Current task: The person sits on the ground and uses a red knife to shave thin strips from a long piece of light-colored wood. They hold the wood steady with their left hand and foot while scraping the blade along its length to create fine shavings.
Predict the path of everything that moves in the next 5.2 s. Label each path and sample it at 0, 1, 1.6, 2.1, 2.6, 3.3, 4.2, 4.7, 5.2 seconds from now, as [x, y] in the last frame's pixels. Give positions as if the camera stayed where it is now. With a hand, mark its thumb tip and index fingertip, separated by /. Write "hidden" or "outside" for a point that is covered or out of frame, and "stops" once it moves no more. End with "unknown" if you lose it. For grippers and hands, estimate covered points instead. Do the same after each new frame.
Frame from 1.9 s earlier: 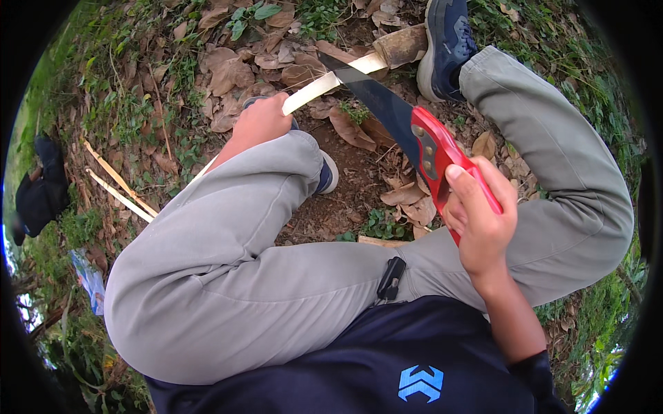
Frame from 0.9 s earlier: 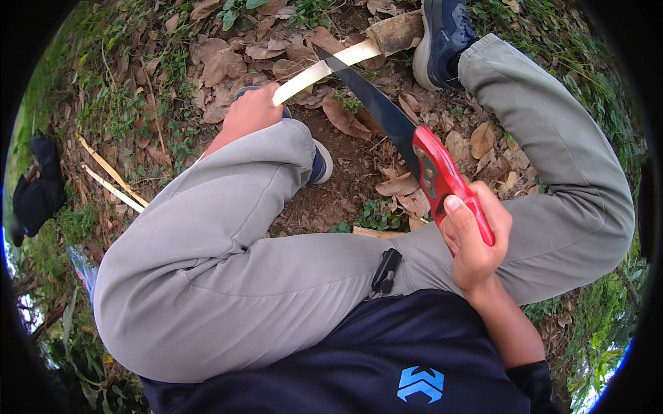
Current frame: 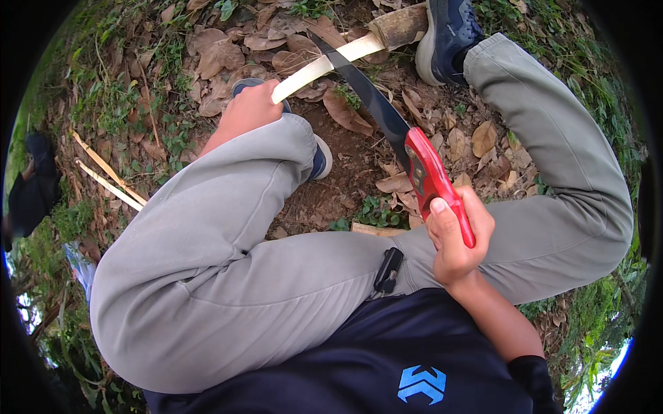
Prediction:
red-handled saw knife: [402, 143] [388, 117] [372, 103] [373, 102] [406, 130] [374, 102] [378, 109] [381, 106] [384, 120]
right hand: [432, 195]/[429, 201] [428, 169]/[428, 181] [414, 146]/[415, 159] [417, 153]/[420, 171] [451, 180]/[451, 198] [416, 161]/[418, 172] [426, 165]/[434, 178] [437, 147]/[440, 163] [431, 177]/[431, 191]

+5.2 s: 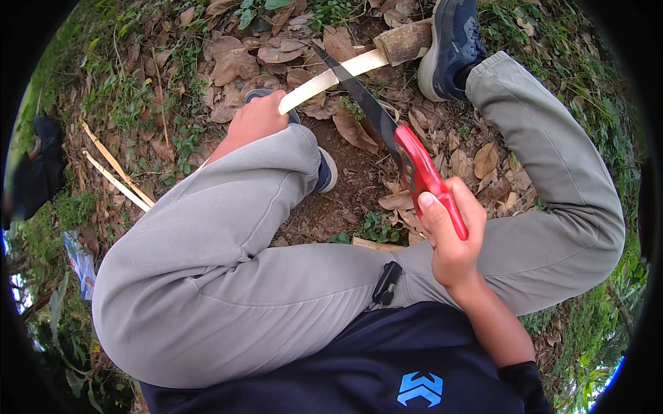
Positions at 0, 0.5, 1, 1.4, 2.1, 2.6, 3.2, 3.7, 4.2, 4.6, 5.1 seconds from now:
red-handled saw knife: [394, 139] [422, 157] [429, 167] [432, 161] [392, 118] [381, 124] [411, 155] [394, 145] [411, 153] [419, 172] [423, 164]
right hand: [434, 195]/[433, 208] [463, 206]/[464, 223] [473, 219]/[474, 238] [484, 206]/[484, 226] [438, 165]/[444, 187] [426, 164]/[427, 181] [435, 196]/[435, 205] [419, 195]/[418, 201] [445, 196]/[443, 204] [453, 213]/[451, 223] [454, 207]/[454, 216]

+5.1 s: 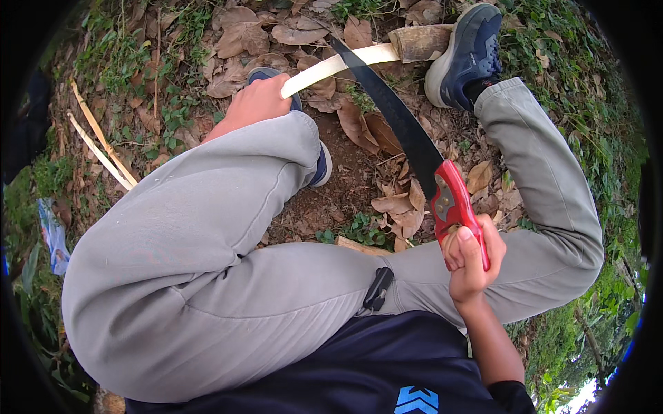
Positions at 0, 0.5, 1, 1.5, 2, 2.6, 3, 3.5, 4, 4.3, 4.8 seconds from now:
red-handled saw knife: [432, 176] [418, 163] [550, 101] hidden outside outside outside outside outside [434, 0] outside
long pale wood strip: [293, 85] [287, 79] [295, 88] [275, 71] [283, 84] [288, 81] [297, 78] [298, 76] stops
left hand: [282, 96]/[282, 93] [278, 90]/[278, 85] [282, 100]/[284, 89] [260, 89]/[264, 74] [272, 103]/[276, 85] [280, 101]/[280, 79] [296, 94]/[287, 78] [296, 91]/[289, 76] [293, 88]/[287, 80] stops
right hand: [458, 223]/[455, 231] [447, 221]/[447, 232] [609, 210]/[601, 214] outside outside outside outside outside outside outside outside

